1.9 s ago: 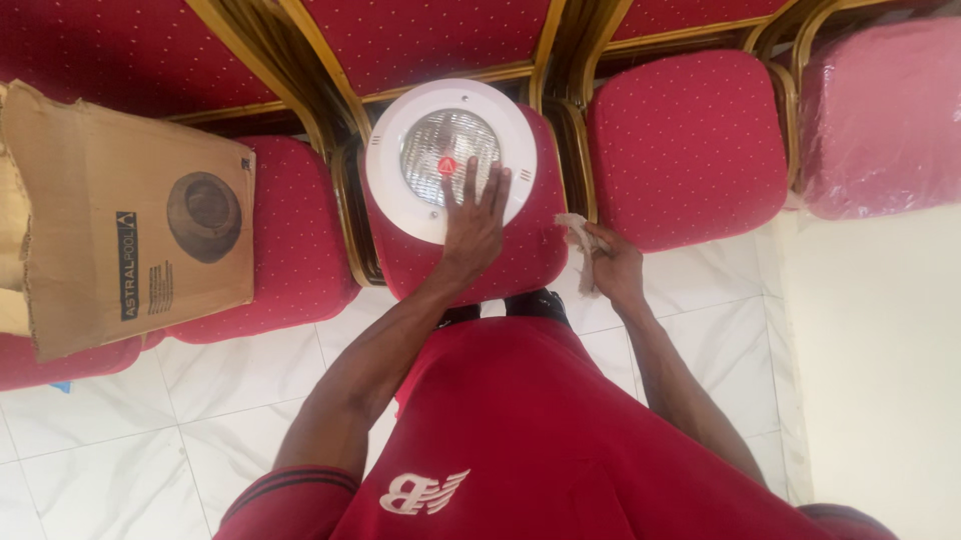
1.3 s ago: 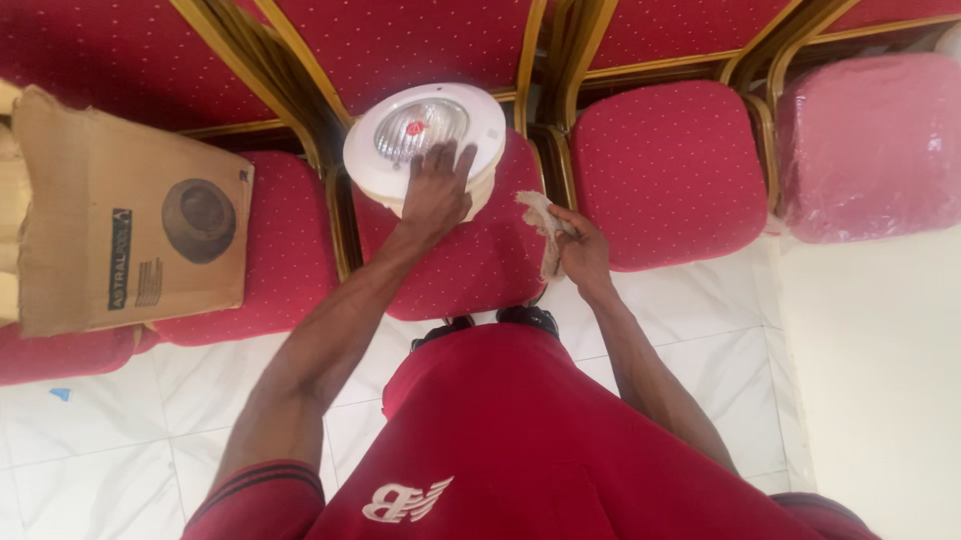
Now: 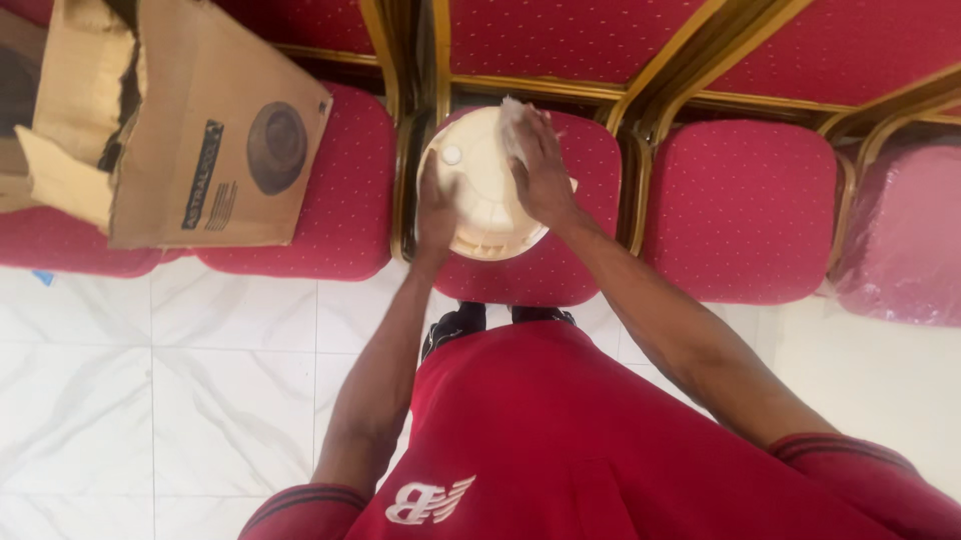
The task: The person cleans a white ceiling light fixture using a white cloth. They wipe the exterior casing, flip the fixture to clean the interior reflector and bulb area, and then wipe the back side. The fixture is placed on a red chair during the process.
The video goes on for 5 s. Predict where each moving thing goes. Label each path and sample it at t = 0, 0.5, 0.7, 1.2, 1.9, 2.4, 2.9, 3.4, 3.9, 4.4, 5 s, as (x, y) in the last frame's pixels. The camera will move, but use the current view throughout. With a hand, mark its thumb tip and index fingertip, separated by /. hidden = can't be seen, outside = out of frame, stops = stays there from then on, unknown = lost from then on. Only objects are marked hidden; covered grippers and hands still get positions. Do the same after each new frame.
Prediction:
round white light fixture: (490, 183) (492, 181) (490, 185) (487, 178) (508, 188) (508, 189) stops
off-white cleaning cloth: (515, 126) (474, 171) (471, 121) (533, 173) (528, 195) stops
left hand: (465, 181)/(430, 154) (502, 219)/(432, 158) (512, 226)/(434, 158) (506, 222)/(428, 153) (477, 166)/(454, 160) (479, 168)/(459, 136) (471, 179)/(470, 156) (468, 177)/(467, 163) (472, 176)/(462, 157) (464, 174)/(462, 163) (463, 174)/(467, 161)
right hand: (512, 162)/(512, 125) (481, 181)/(466, 158) (480, 137)/(462, 111) (546, 197)/(527, 173) (514, 196)/(518, 161) (513, 198)/(517, 163) stops

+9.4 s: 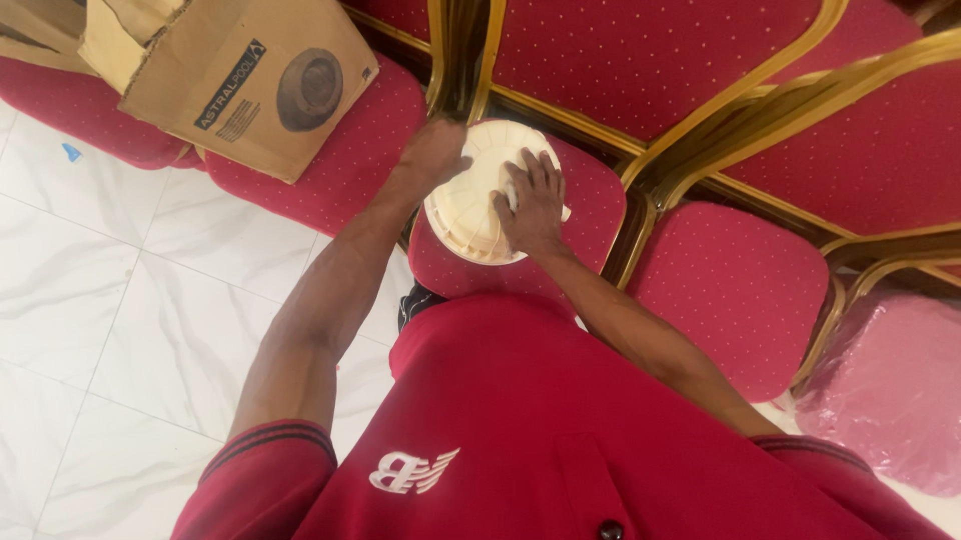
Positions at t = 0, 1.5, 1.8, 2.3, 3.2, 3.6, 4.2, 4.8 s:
off-white cleaning cloth: (510, 195) (511, 197) (540, 188) (509, 261) (478, 161) (470, 194) (476, 200) (438, 142)
small white screw cap: hidden (458, 138) (469, 167) (461, 192) (450, 231) hidden hidden hidden
left hand: (463, 162)/(460, 147) (459, 131)/(456, 130) (460, 174)/(467, 154) (512, 254)/(520, 244) (464, 226)/(461, 219) (475, 214)/(454, 171) (477, 208)/(456, 170) (477, 203)/(454, 172)
right hand: (496, 197)/(509, 165) (498, 199)/(509, 169) (528, 178)/(538, 156) (499, 218)/(501, 227) (497, 185)/(481, 180) (463, 167)/(471, 173) (480, 171)/(472, 165) (457, 141)/(448, 152)

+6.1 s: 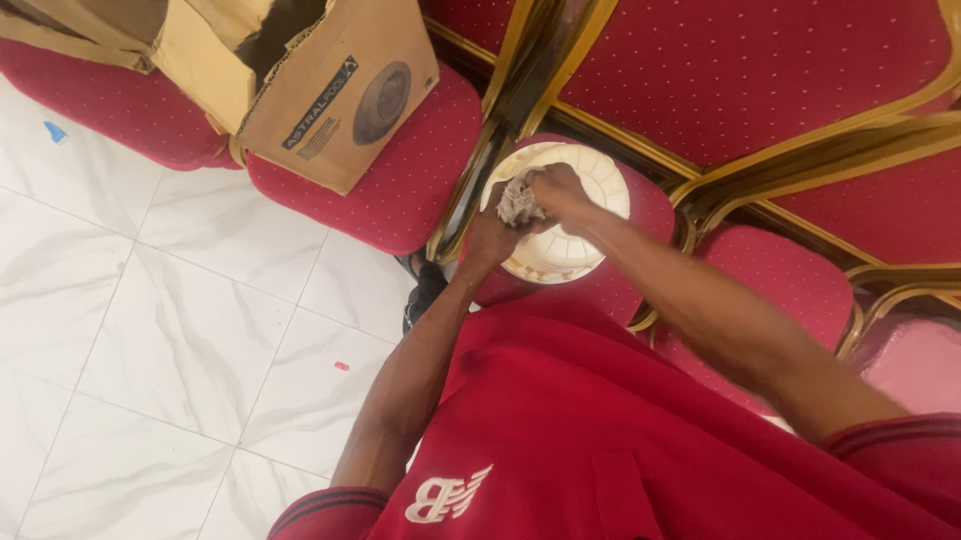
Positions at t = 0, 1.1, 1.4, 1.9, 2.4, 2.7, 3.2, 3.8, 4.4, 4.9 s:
off-white cleaning cloth: (520, 199) (498, 182) (511, 184) (558, 163) (566, 161) (590, 256) (560, 233) (553, 291) (563, 238) (547, 215)
small white screw cap: hidden hidden hidden (488, 198) (486, 197) (491, 193) (534, 210) (530, 228) (526, 245) (507, 176)
left hand: (534, 225)/(510, 182) (514, 214)/(492, 196) (523, 211)/(497, 178) (520, 214)/(495, 169) (514, 204)/(487, 166) (475, 180)/(503, 165) (533, 213)/(542, 196) (528, 259)/(537, 260) (520, 251)/(521, 234) (513, 188)/(505, 163)
right hand: (528, 180)/(522, 186) (518, 165)/(512, 169) (534, 166)/(527, 170) (562, 171)/(563, 140) (561, 178)/(553, 149) (599, 242)/(576, 218) (548, 244)/(557, 203) (551, 278)/(545, 256) (559, 229)/(566, 217) (550, 201)/(573, 188)

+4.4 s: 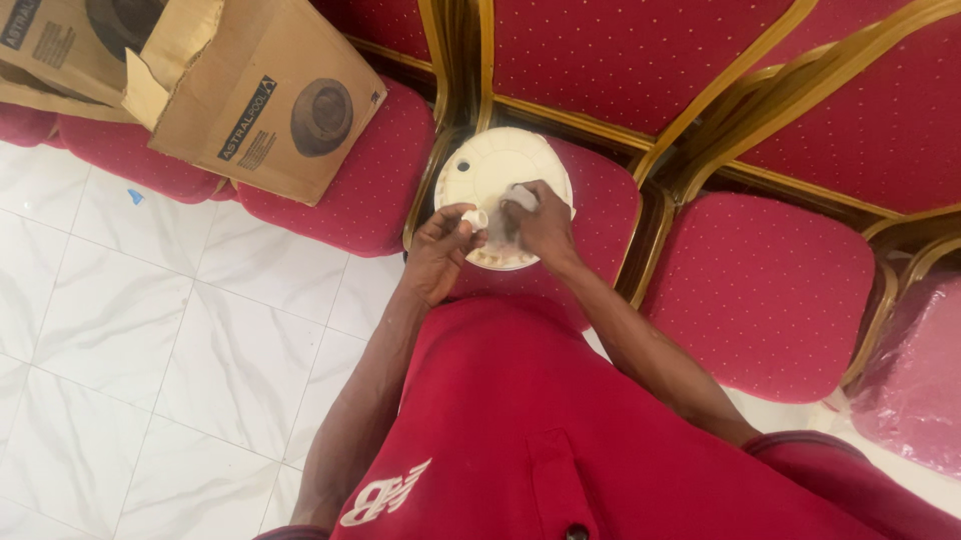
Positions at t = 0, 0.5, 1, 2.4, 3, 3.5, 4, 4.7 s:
off-white cleaning cloth: (514, 212) (505, 195) (505, 188) (507, 193) (509, 199) (510, 198) (511, 200) (514, 211)
small white screw cap: (473, 220) (459, 163) (471, 162) hidden hidden hidden hidden hidden
left hand: (466, 226)/(469, 211) (465, 173)/(456, 152) (463, 163)/(479, 149) (480, 165)/(467, 140) (480, 171)/(465, 142) (479, 171)/(476, 139) (478, 169)/(477, 146) (485, 170)/(477, 151)
right hand: (506, 202)/(515, 191) (503, 181)/(528, 166) (504, 180)/(529, 161) (506, 182)/(527, 167) (509, 187)/(529, 169) (508, 187)/(530, 169) (510, 189)/(532, 171) (509, 198)/(528, 180)

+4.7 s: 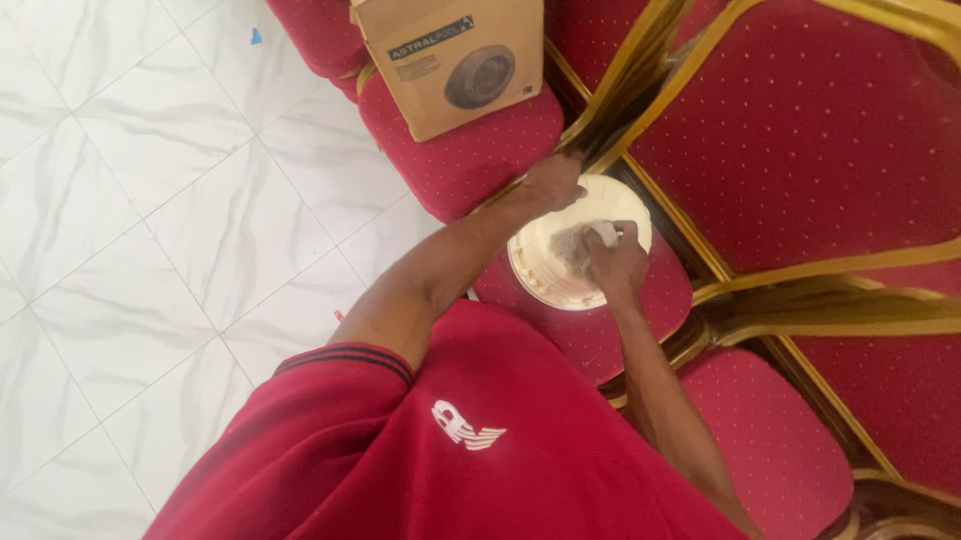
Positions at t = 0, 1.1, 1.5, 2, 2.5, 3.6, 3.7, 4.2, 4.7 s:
round white light fixture: (580, 241) (586, 225) stops

